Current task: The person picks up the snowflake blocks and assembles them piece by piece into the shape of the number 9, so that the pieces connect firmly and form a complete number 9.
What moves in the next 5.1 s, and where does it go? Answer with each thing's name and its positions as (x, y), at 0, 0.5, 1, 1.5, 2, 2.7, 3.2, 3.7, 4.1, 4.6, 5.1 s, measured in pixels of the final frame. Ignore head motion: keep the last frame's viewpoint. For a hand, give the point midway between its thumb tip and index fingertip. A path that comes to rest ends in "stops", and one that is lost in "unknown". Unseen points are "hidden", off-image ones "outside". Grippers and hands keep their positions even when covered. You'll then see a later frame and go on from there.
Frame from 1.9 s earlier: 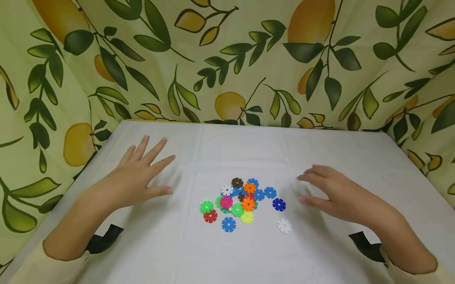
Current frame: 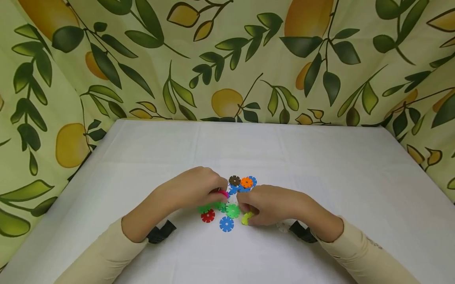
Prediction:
pink snowflake block: (223, 193) (227, 175) (232, 178) (235, 189) (236, 193) (228, 177) (231, 179) (228, 178) (232, 185) (234, 197) (233, 195)
yellow snowflake block: (247, 218) (249, 178) (250, 179) (247, 188) (247, 190) (244, 178) (248, 178) (241, 172) (245, 181) (249, 193) (246, 191)
dark blue snowflake block: (277, 204) (277, 204) (277, 204) (277, 204) (277, 204) (277, 204) (275, 199) (269, 187) (271, 172) (262, 187) (259, 187)
left hand: (224, 204) (232, 184) (237, 186) (234, 192) (222, 195) (233, 187) (237, 192) (232, 189) (234, 197) (236, 209) (234, 208)
right hand: (251, 221) (256, 188) (261, 191) (261, 198) (260, 200) (260, 190) (280, 205) (272, 192) (272, 170) (263, 185) (258, 185)

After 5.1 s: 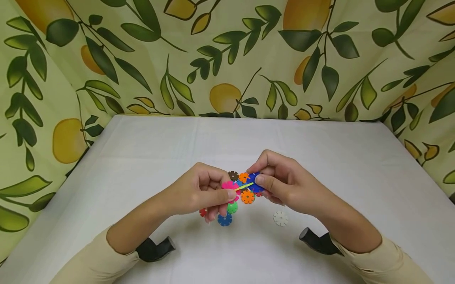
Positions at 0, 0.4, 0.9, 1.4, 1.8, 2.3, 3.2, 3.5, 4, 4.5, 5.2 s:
pink snowflake block: (230, 190) (218, 204) (211, 197) (205, 190) (205, 193) (207, 200) (211, 203) (217, 205) (209, 208) hidden hidden
yellow snowflake block: (244, 186) hidden hidden hidden hidden (214, 192) hidden hidden hidden (213, 188) (211, 184)
dark blue snowflake block: (256, 182) (237, 186) (216, 165) (220, 170) (223, 175) (227, 179) (229, 181) (227, 178) (221, 179) (220, 182) (217, 183)
orange snowflake block: (247, 196) (247, 196) (247, 196) (246, 196) (244, 196) (244, 179) (237, 182) (239, 177) (239, 178) (239, 183) (232, 180)
left hand: (232, 203) (244, 193) (221, 168) (226, 174) (229, 177) (232, 180) (234, 182) (243, 181) (242, 184) (242, 190) (239, 187)
right hand: (255, 181) (239, 185) (249, 181) (252, 201) (253, 199) (249, 186) (248, 184) (244, 179) (251, 178) (253, 188) (251, 186)

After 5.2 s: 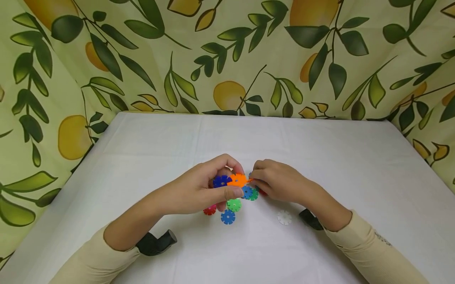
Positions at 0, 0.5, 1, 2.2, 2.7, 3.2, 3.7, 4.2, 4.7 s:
pink snowflake block: hidden hidden hidden hidden hidden (225, 215) (228, 230) (227, 233) (209, 218)
yellow snowflake block: (215, 183) (213, 179) (219, 188) hidden hidden (221, 205) (223, 217) (222, 220) (208, 205)
dark blue snowflake block: (222, 183) (221, 171) (226, 181) (201, 172) (204, 171) (215, 192) (217, 202) (217, 205) (209, 192)
orange snowflake block: (237, 181) (236, 171) (240, 181) (209, 170) (216, 170) (220, 183) (222, 191) (221, 194) hidden
orange snowflake block: hidden (259, 167) (254, 177) (223, 169) (228, 171) (227, 168) (229, 176) (231, 179) (226, 176)
brown snowflake block: (242, 190) (242, 190) hidden hidden (240, 190) (243, 165) (243, 168) (239, 175) (235, 171)
light blue snowflake block: (246, 192) (246, 192) (246, 192) (246, 192) (244, 202) (249, 201) stops
left hand: (243, 187) (244, 175) (250, 190) (228, 174) (229, 173) (226, 171) (230, 178) (231, 180) (236, 174)
right hand: (255, 186) (261, 174) (258, 187) (251, 205) (243, 197) (245, 174) (247, 173) (250, 176) (240, 176)

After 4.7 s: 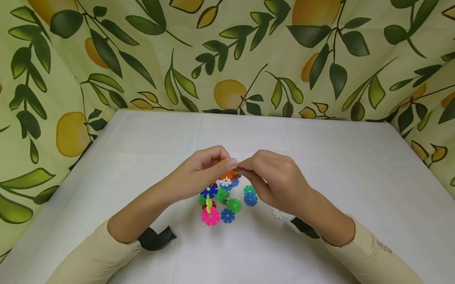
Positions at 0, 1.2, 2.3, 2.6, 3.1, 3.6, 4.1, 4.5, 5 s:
pink snowflake block: (210, 216) hidden hidden (205, 192) (233, 197) (238, 191) (237, 188) (243, 191) (226, 190)
yellow snowflake block: (209, 204) hidden hidden (198, 192) (223, 196) (228, 190) (227, 188) (233, 195) (216, 195)
dark blue snowflake block: (210, 190) hidden hidden hidden (213, 189) (221, 186) hidden hidden hidden
orange snowflake block: hidden (208, 174) hidden hidden (210, 185) (216, 185) hidden hidden hidden
orange snowflake block: (227, 174) (217, 169) (208, 166) (196, 162) hidden hidden hidden hidden hidden
brown snowflake block: (237, 170) (231, 170) (221, 160) (209, 158) hidden hidden hidden hidden hidden
brown snowflake block: hidden (247, 166) (236, 160) (223, 157) (225, 161) (231, 165) (232, 174) (237, 182) (220, 171)
red snowflake block: (263, 190) (263, 190) (263, 190) (263, 190) (264, 192) (252, 170) (245, 175) (246, 178) (239, 180)
left hand: (237, 172) (240, 178) (238, 166) (227, 162) (227, 165) (233, 170) (232, 176) (234, 182) (227, 179)
right hand: (241, 174) (246, 172) (244, 169) (265, 190) (267, 198) (254, 166) (248, 172) (248, 166) (244, 176)

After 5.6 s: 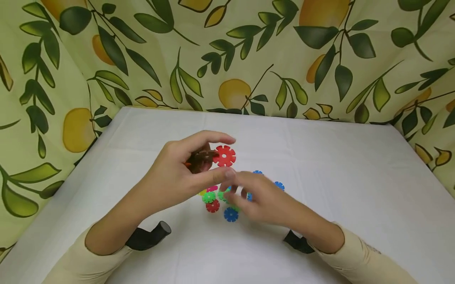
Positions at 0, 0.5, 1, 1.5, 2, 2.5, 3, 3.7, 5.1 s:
pink snowflake block: (212, 188) hidden hidden hidden (220, 200) (222, 202) (246, 200) (233, 188) (253, 182)
yellow snowflake block: (203, 192) hidden hidden hidden (213, 204) (214, 206) (236, 200) (224, 191) (242, 184)
dark blue snowflake block: hidden hidden hidden hidden hidden hidden (226, 198) (214, 191) (233, 184)
orange snowflake block: hidden hidden hidden hidden hidden hidden (220, 199) (207, 192) (223, 182)
brown snowflake block: (195, 162) (194, 165) (195, 166) (204, 169) hidden hidden hidden hidden hidden
brown snowflake block: (208, 155) (207, 157) (208, 159) (216, 163) (224, 171) (225, 173) (217, 171) hidden hidden
red snowflake block: (225, 155) (223, 158) (225, 160) (232, 164) (240, 171) (240, 173) (235, 169) (207, 158) hidden
red snowflake block: (213, 206) (238, 214) (260, 220) (257, 170) (258, 170) (255, 172) (250, 164) (221, 155) (229, 161)
light blue snowflake block: (256, 199) (256, 199) (256, 199) (256, 199) (256, 199) (256, 199) (256, 199) (256, 199) (256, 164)
left hand: (234, 161) (235, 165) (236, 167) (243, 171) (249, 181) (249, 182) (248, 175) (228, 162) (234, 167)
right hand: (222, 196) (221, 262) (259, 228) (259, 177) (257, 182) (253, 182) (253, 174) (253, 194) (259, 163)

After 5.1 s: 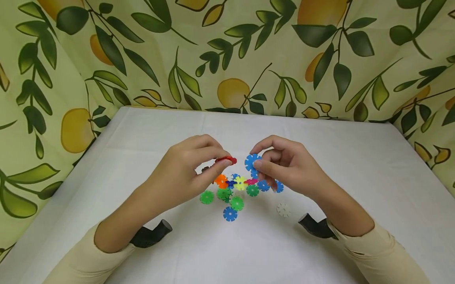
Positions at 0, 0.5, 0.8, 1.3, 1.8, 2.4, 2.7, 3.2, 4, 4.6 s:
pink snowflake block: (251, 181) (251, 185) (248, 185) (243, 186) (238, 187) (234, 175) (233, 181) (235, 198) (240, 211) (219, 191)
yellow snowflake block: (240, 183) (245, 183) (244, 183) (243, 188) (228, 190) (224, 178) (221, 184) (224, 199) (229, 212) (208, 195)
dark blue snowflake block: (231, 184) (236, 183) (236, 182) (235, 183) (218, 189) (213, 179) (211, 184) (213, 198) (218, 211) hidden
orange snowflake block: (221, 181) (229, 183) (230, 183) (227, 180) (213, 192) (205, 182) (204, 186) (205, 198) (211, 211) hidden
red snowflake block: hidden hidden hidden hidden (214, 164) (198, 154) (201, 156) (208, 164) (215, 176) (194, 167)
red snowflake block: (227, 160) (238, 168) (238, 168) (237, 162) (223, 158) (207, 147) (210, 150) (217, 156) (225, 171) (204, 162)
light blue snowflake block: (254, 163) (251, 168) (249, 168) (247, 164) (238, 157) (223, 145) (225, 148) (232, 158) (238, 170) (218, 164)
light blue snowflake block: (264, 185) (264, 185) (264, 185) (264, 185) (264, 185) (264, 183) (266, 185) (258, 161) (252, 169) (234, 164)
left hand: (232, 167) (237, 171) (236, 169) (238, 167) (241, 160) (230, 149) (232, 151) (238, 163) (248, 177) (232, 169)
right hand: (257, 163) (254, 167) (254, 170) (251, 166) (254, 165) (267, 188) (268, 188) (262, 164) (258, 173) (241, 178)

